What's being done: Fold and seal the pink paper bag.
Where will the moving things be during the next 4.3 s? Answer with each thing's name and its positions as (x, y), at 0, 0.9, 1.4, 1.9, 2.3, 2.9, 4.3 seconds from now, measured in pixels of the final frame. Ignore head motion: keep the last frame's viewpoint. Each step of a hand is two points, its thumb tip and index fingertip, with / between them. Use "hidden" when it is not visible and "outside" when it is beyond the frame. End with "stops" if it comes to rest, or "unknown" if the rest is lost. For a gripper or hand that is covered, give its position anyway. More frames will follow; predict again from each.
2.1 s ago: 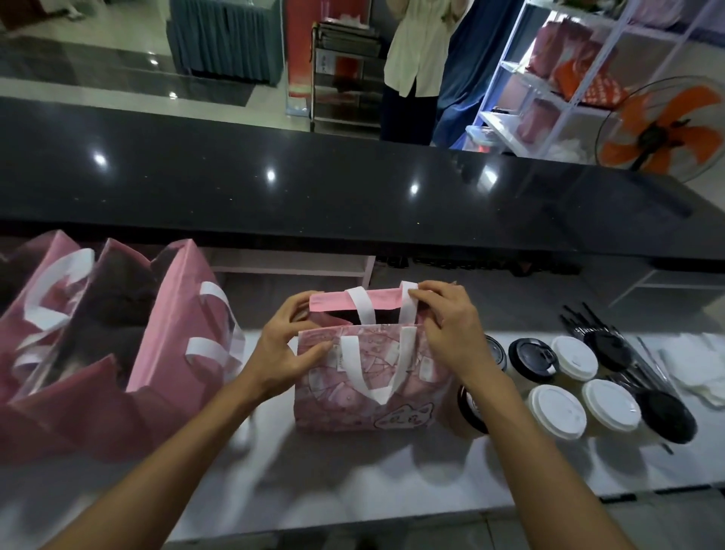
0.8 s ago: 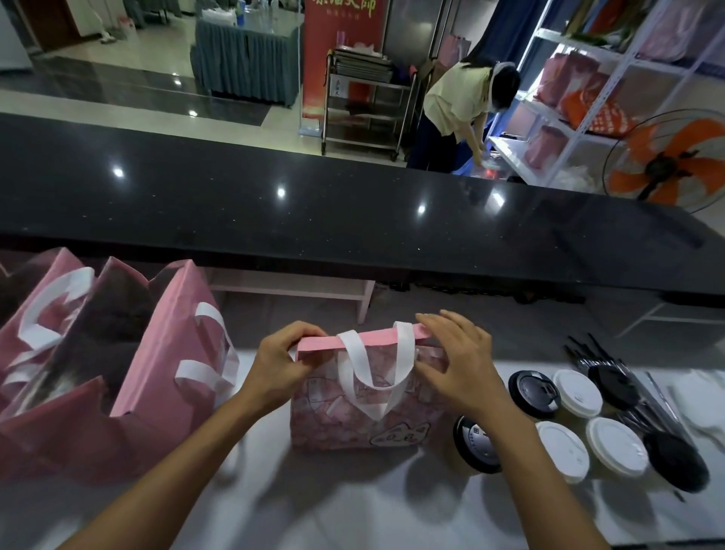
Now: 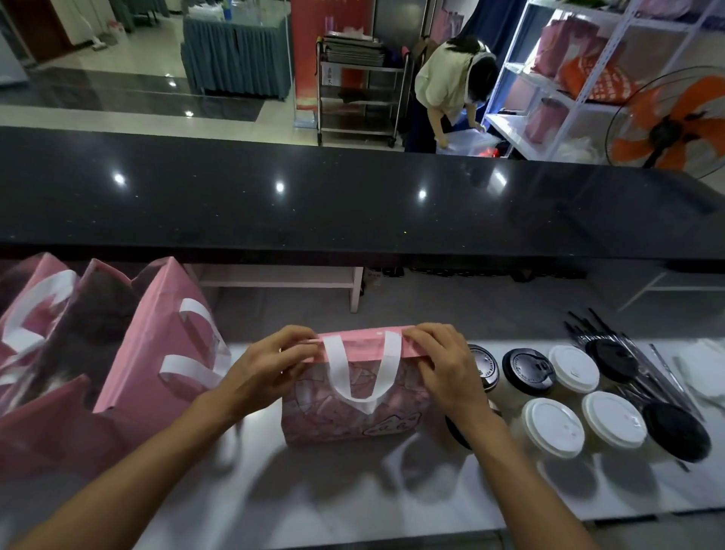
pink bag with white handles: (357, 388) (355, 390) (353, 388) (351, 393) (345, 397) (343, 388) (332, 393)
left hand: (309, 357)/(320, 346) (336, 349)/(339, 340) (323, 348)/(339, 335) (354, 348)/(351, 337) (340, 346)/(334, 345) (343, 334)/(341, 339) (296, 332)/(302, 310)
right hand: (424, 358)/(411, 332) (395, 346)/(390, 342) (384, 342)/(379, 328) (382, 344)/(379, 340) (383, 344)/(381, 339) (391, 348)/(396, 344) (392, 359)/(388, 356)

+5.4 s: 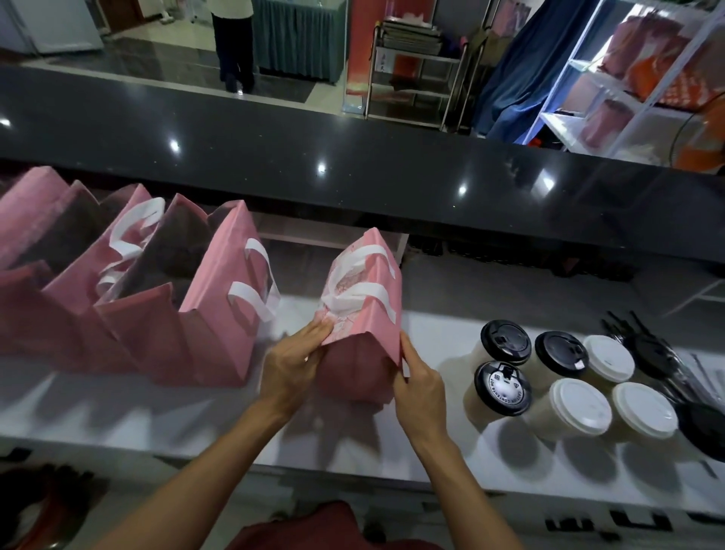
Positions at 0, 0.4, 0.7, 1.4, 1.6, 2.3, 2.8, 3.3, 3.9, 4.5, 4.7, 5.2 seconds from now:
pink bag with white handles: (361, 320) (361, 321) (361, 318) (357, 321) (355, 313) (353, 317) (330, 315) (343, 307) (361, 302) (357, 240) (365, 213) (390, 149)
left hand: (326, 343)/(324, 317) (344, 373)/(323, 313) (343, 355)/(321, 310) (368, 387)/(332, 357) (362, 377)/(339, 348) (309, 340)/(310, 332) (337, 345)/(294, 317) (372, 358)/(339, 311) (355, 350)/(343, 318) (328, 246)/(330, 219) (323, 213)/(325, 183) (347, 139)/(367, 114)
right hand: (400, 368)/(402, 329) (399, 367)/(394, 334) (387, 363)/(390, 332) (410, 305)/(430, 268) (407, 303)/(417, 269) (409, 334)/(406, 323) (389, 366)/(376, 351) (415, 348)/(424, 318) (394, 350)/(406, 306) (402, 255)/(408, 218) (416, 226)/(428, 187) (439, 146)/(444, 114)

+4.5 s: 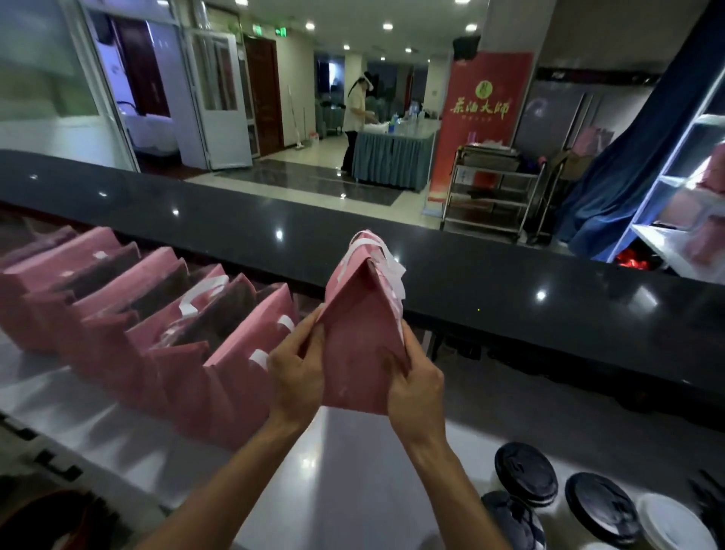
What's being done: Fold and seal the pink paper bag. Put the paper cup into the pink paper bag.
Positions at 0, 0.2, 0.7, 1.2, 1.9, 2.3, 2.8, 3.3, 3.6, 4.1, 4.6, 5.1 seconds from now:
pink bag with white handles: (362, 327) (370, 304) (403, 252) (423, 247) (423, 236) stops
pink bag with white handles: (224, 363) (224, 363) (224, 363) (224, 363) (224, 363) (224, 363) (224, 363) (224, 363) (224, 363) (224, 363) (218, 349) (223, 351)
white paper cup with black lid: (520, 476) (520, 476) hidden hidden hidden hidden hidden (510, 456) (449, 368) (256, 278) (212, 324) (210, 367)
left hand: (320, 326)/(323, 305) (320, 299)/(325, 275) (354, 244)/(368, 226) (397, 266)/(401, 237) (360, 306)/(364, 283) (290, 340)/(297, 324) (391, 399)/(403, 380) (431, 416)/(441, 400) (386, 370)/(396, 353) (213, 336)/(227, 317) (197, 367)/(185, 380) (188, 378)/(173, 391)
right hand: (385, 345)/(398, 312) (392, 319)/(411, 287) (427, 254)/(437, 229) (445, 264)/(454, 234) (418, 299)/(421, 271) (332, 338)/(330, 316) (472, 437)/(487, 410) (496, 449)/(517, 418) (443, 370)/(459, 332) (258, 282)/(273, 242) (201, 339)/(196, 307) (209, 380)/(200, 355)

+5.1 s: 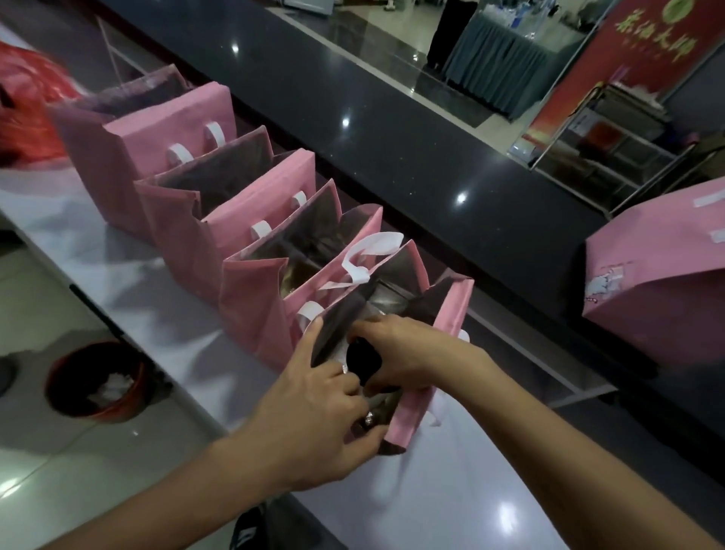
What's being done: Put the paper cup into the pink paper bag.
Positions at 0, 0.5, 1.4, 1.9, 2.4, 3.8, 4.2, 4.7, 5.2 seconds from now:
pink bag with white handles: (387, 352) (387, 353) (395, 360) (373, 356) (373, 356) (386, 377) (401, 373) (394, 370) (386, 372)
white paper cup with black lid: (360, 358) (352, 379) (353, 347) hidden hidden hidden hidden hidden hidden
brown paper cup with black lid: outside outside outside outside outside (420, 330) (394, 333) (384, 334) (385, 342)
left hand: (380, 416)/(351, 420) (376, 425)/(341, 429) (369, 388)/(353, 397) (541, 452)/(537, 436) outside (404, 421)/(372, 395) (396, 428)/(358, 407) (397, 417)/(366, 393) (396, 402)/(367, 389)
right hand: (367, 387)/(353, 342) (353, 395)/(334, 355) (356, 353)/(343, 331) (592, 437)/(585, 414) outside (416, 348)/(422, 289) (392, 352)/(382, 299) (377, 354)/(376, 299) (385, 352)/(375, 310)

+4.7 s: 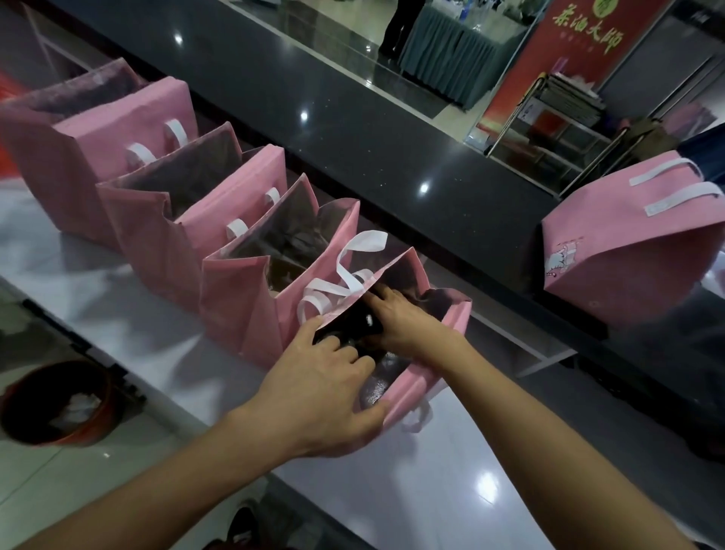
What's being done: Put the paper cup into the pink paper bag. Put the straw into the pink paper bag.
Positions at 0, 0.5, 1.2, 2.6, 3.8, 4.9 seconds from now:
left hand: (391, 396)/(358, 379) (388, 382)/(359, 374) (437, 346)/(425, 334) outside outside outside
right hand: (362, 342)/(357, 289) (370, 340)/(356, 300) (485, 324)/(473, 304) outside outside outside

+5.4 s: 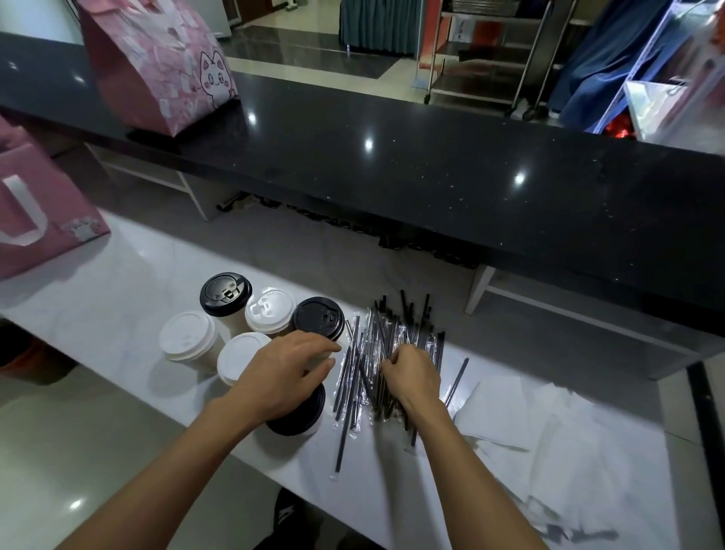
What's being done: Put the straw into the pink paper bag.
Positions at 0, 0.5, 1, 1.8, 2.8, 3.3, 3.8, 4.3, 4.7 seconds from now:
pink bag with white handles: (40, 204) (40, 204) (40, 204) (40, 204) (40, 204) (43, 211) (61, 221) stops
wrapped black straw: (386, 352) (387, 344) (375, 348) (175, 281) outside outside outside hidden hidden
left hand: (331, 360)/(339, 349) (329, 371)/(337, 359) (265, 401)/(280, 389) (111, 411)/(135, 388) outside outside outside outside outside
right hand: (393, 364)/(394, 376) (401, 363)/(398, 373) (384, 366)/(386, 369) (190, 319)/(197, 322) outside outside outside outside outside

